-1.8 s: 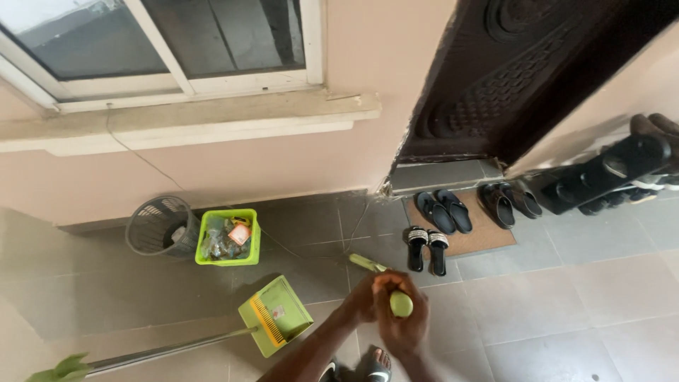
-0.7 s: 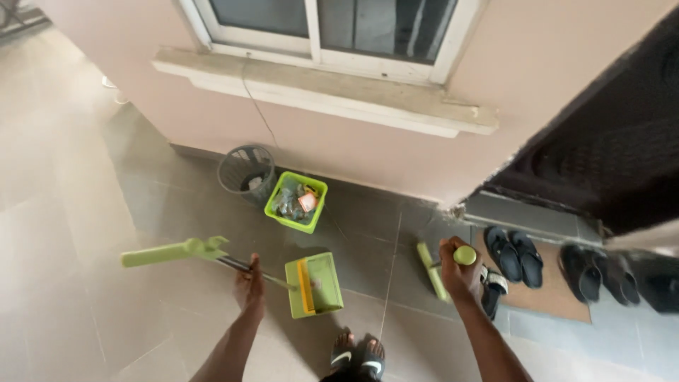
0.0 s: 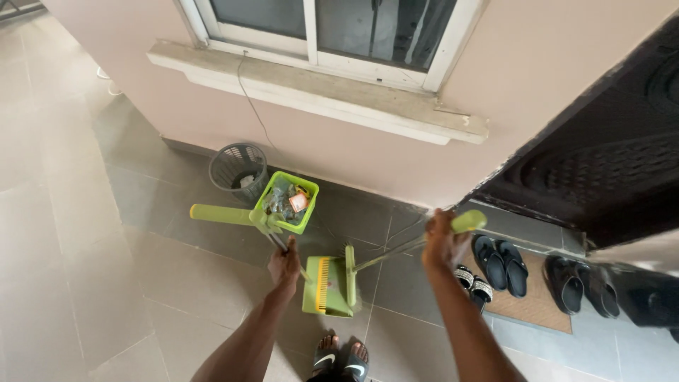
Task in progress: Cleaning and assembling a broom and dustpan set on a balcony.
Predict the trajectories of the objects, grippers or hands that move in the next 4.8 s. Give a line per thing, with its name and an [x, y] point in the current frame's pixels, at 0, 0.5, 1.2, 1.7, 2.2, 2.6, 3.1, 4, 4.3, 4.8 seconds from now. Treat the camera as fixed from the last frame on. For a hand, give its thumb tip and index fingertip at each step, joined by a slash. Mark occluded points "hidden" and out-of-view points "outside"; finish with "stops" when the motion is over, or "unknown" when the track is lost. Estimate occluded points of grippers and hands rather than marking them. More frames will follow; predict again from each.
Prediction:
green broom with metal handle: [408, 246] [413, 246] [361, 233] [368, 237] [355, 245] [393, 241] [406, 249] [334, 240] [366, 240] [338, 262]
green long-handled dustpan: [281, 246] [256, 252] [245, 257] [247, 259] [247, 256] [249, 256] [253, 257] [241, 260] [236, 257] [234, 254]
left hand: [293, 238]/[294, 254] [266, 239]/[266, 249] [263, 247]/[266, 264] [265, 248]/[267, 263] [267, 248]/[266, 261] [270, 253]/[271, 263] [273, 253]/[273, 262] [255, 252]/[257, 256] stops
right hand: [438, 212]/[442, 218] [421, 203]/[421, 211] [391, 192]/[401, 196] [375, 182]/[373, 191] [368, 211]/[381, 210] [419, 196]/[421, 203] [391, 220]/[391, 228] [337, 228]/[347, 234] [388, 204]/[392, 226] [323, 240]/[323, 244]

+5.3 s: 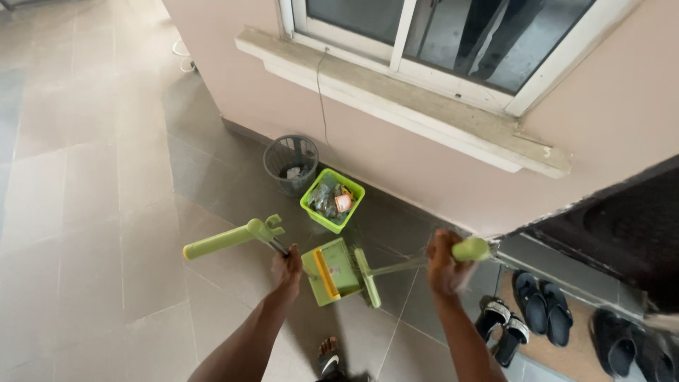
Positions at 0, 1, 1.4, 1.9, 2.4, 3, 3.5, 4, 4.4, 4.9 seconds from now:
green broom with metal handle: [414, 264] [413, 306] [367, 299] [395, 283] [360, 280] [311, 293] [282, 265] [285, 253] [334, 225] [399, 183]
green long-handled dustpan: [280, 249] [254, 282] [257, 300] [252, 296] [248, 285] [252, 283] [263, 273] [287, 252] [303, 235] [346, 205]
left hand: [295, 246]/[297, 255] [269, 282]/[270, 289] [270, 297]/[274, 306] [261, 290]/[265, 293] [256, 277]/[261, 281] [259, 277]/[260, 281] [273, 262]/[275, 275] [293, 248]/[290, 258] [313, 230]/[310, 241] [358, 200]/[353, 214]
right hand: [436, 236]/[434, 249] [390, 277]/[392, 288] [378, 258]/[387, 256] [410, 241]/[420, 245] [339, 271]/[346, 269] [319, 287]/[329, 300] [266, 244]/[270, 243] [276, 214]/[275, 211] [341, 169]/[344, 175] [407, 127]/[407, 142]

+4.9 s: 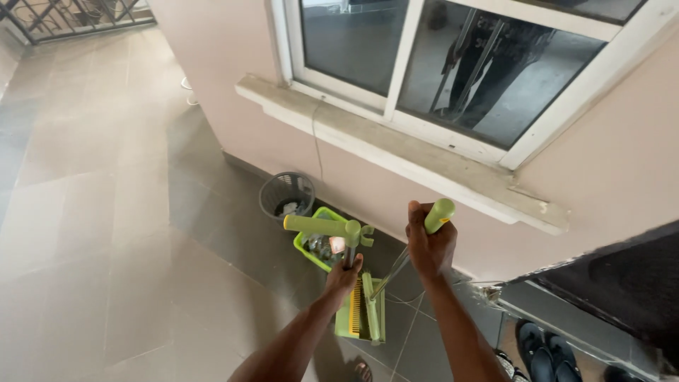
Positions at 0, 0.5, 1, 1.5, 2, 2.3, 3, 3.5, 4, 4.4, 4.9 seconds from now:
green broom with metal handle: [403, 261] [447, 250] [446, 247] [402, 274] [347, 279] [341, 284] [388, 298] [337, 287] [331, 271] [349, 309] [332, 338]
green long-handled dustpan: [349, 259] [348, 260] [318, 284] [271, 280] [238, 251] [232, 236] [225, 231] [245, 231] [236, 235] [255, 238] [262, 246]
left hand: [361, 256]/[355, 268] [363, 253]/[357, 269] [334, 272]/[329, 288] [285, 270]/[284, 293] [249, 244]/[247, 266] [243, 231]/[239, 250] [239, 235]/[235, 245] [254, 234]/[253, 238] [244, 237]/[241, 244] [263, 242]/[261, 250] [269, 249]/[262, 252]
right hand: [412, 205]/[412, 217] [463, 199]/[468, 222] [446, 212]/[457, 235] [406, 212]/[408, 234] [363, 225]/[363, 241] [359, 236]/[355, 253] [380, 280]/[386, 291] [327, 271]/[333, 279] [341, 254]/[336, 261] [360, 285]/[358, 297] [354, 298]/[357, 311]

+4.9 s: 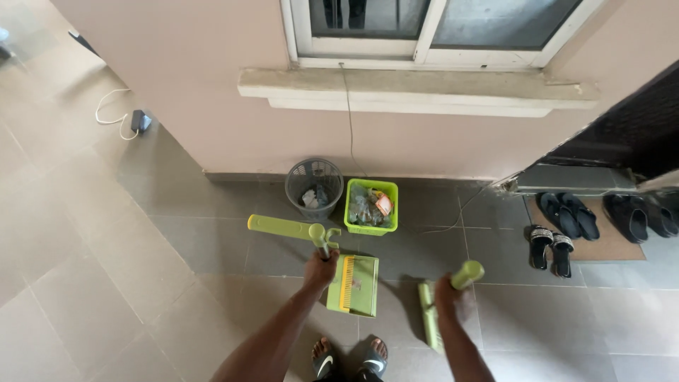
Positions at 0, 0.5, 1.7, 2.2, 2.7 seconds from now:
green broom with metal handle: [447, 297] [441, 257] [341, 241] [319, 239] [319, 226]
green long-handled dustpan: [325, 251] [316, 255] [316, 254] [309, 247] [317, 245]
left hand: [337, 250]/[326, 257] [330, 254]/[322, 262] [346, 258]/[325, 233] [328, 241]/[322, 242] [327, 227]/[320, 221]
right hand: [448, 253]/[452, 263] [455, 235]/[453, 240] [330, 242]/[331, 233] [308, 248]/[310, 239] [294, 229]/[298, 198]

